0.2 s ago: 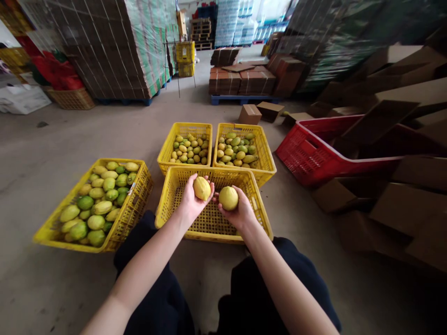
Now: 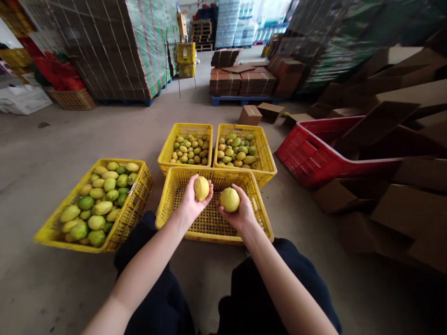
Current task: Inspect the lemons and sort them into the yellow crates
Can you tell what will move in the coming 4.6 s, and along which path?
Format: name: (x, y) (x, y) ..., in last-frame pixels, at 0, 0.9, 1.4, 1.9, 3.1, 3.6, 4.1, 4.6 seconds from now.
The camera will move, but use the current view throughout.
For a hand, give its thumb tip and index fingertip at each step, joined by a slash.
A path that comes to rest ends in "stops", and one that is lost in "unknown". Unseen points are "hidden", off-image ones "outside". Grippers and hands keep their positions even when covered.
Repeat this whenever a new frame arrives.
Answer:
yellow lemon: (201, 188) (203, 188) (202, 189) (204, 186) (217, 183) stops
pale yellow-green lemon: (229, 199) (231, 201) (231, 203) (228, 197) (239, 187) stops
left hand: (199, 176)/(203, 178) (199, 179)/(205, 177) (199, 176)/(203, 179) (200, 176)/(206, 176) (229, 191)/(222, 176) (227, 190)/(224, 175) (226, 189)/(221, 175) (225, 188)/(220, 176)
right hand: (231, 187)/(227, 191) (235, 191)/(230, 191) (234, 191)/(231, 193) (232, 188)/(230, 188) (227, 191)/(239, 178) stops

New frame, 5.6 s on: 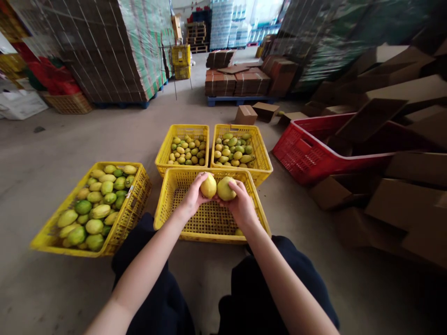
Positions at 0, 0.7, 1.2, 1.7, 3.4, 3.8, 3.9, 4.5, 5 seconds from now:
yellow lemon: (208, 186) (208, 188) (207, 188) (206, 190) (202, 194) (201, 196) (209, 196) (217, 191) (224, 187)
pale yellow-green lemon: (226, 189) (227, 191) (224, 192) hidden (213, 186) (200, 179) (196, 181) (199, 184) (204, 184)
left hand: (207, 172)/(212, 177) (203, 171)/(214, 183) (200, 169)/(211, 182) (204, 176)/(210, 185) (199, 182)/(207, 182) (191, 171)/(205, 173) (184, 169)/(197, 171) (186, 171)/(204, 176) (201, 173)/(208, 178)

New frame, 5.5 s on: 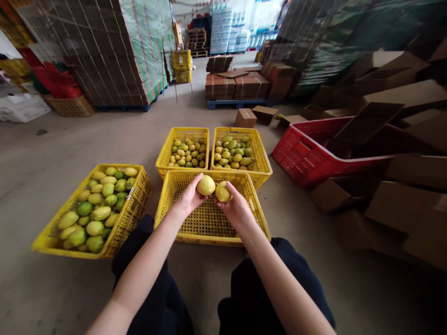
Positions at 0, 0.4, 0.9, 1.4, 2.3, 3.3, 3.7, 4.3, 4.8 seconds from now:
yellow lemon: (223, 192) (226, 194) (225, 197) (225, 196) (226, 202) (230, 206) (223, 201) stops
pale yellow-green lemon: (205, 185) (200, 190) (201, 191) (202, 191) (203, 196) (203, 200) (201, 195) (199, 186) (198, 183)
left hand: (203, 175)/(210, 181) (197, 174)/(202, 178) (194, 180)/(203, 178) (197, 181)/(202, 179) (197, 178)/(207, 186) (201, 178)/(205, 191) (194, 178)/(201, 182) (192, 179)/(201, 179) (194, 174)/(199, 177)
right hand: (224, 180)/(222, 185) (228, 177)/(221, 184) (229, 182)/(222, 187) (227, 184)/(221, 187) (227, 189)/(221, 195) (231, 194)/(225, 200) (228, 188)/(224, 194) (225, 189)/(221, 189) (223, 185)/(219, 188)

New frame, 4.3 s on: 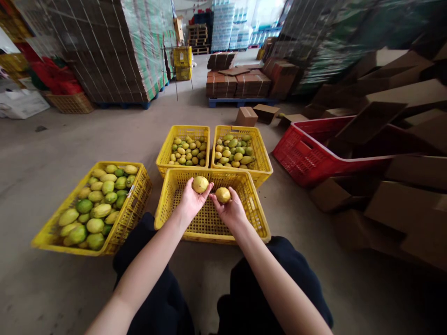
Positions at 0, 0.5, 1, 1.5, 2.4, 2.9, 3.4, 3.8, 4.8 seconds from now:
pale yellow-green lemon: (200, 184) (199, 182) (204, 183) (196, 186) (172, 186) (195, 199) (232, 141) hidden hidden
large yellow-green lemon: hidden hidden hidden hidden hidden hidden (249, 235) (241, 232) (228, 226)
left hand: (193, 178)/(202, 177) (195, 172)/(201, 175) (196, 171)/(206, 169) (193, 174)/(198, 174) (167, 176)/(170, 173) (193, 191)/(197, 192) unknown

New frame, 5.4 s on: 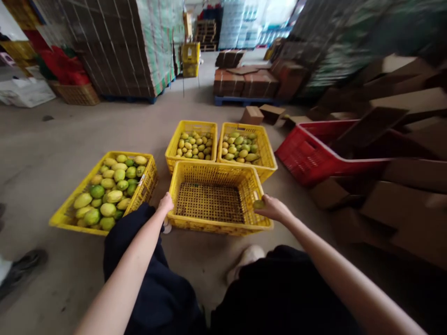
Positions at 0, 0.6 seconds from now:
large yellow-green lemon: (258, 205) (283, 223)
empty yellow crate: (217, 197) (273, 215)
left hand: (170, 205)/(170, 199) (223, 215)/(222, 206)
right hand: (255, 212)/(260, 208) (279, 224)/(281, 220)

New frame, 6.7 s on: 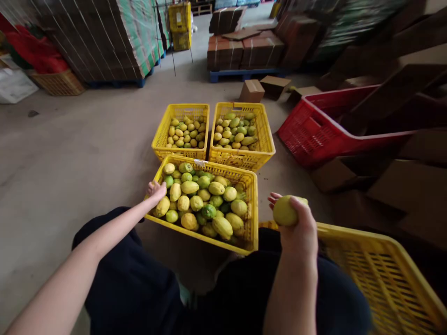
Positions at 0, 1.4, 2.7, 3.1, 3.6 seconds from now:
large yellow-green lemon: (287, 210) (255, 308) (208, 187) (203, 191) (200, 183)
large green lemon: (209, 211) hidden (176, 187) (171, 193) (167, 184)
left hand: (168, 184)/(165, 181) (215, 212)/(219, 201) (175, 170)/(191, 177) (172, 177)/(190, 184) (163, 168)/(176, 172)
right hand: (287, 197)/(279, 198) (247, 296)/(247, 279) (213, 173)/(204, 178) (211, 185)/(201, 180) (200, 180)/(200, 176)

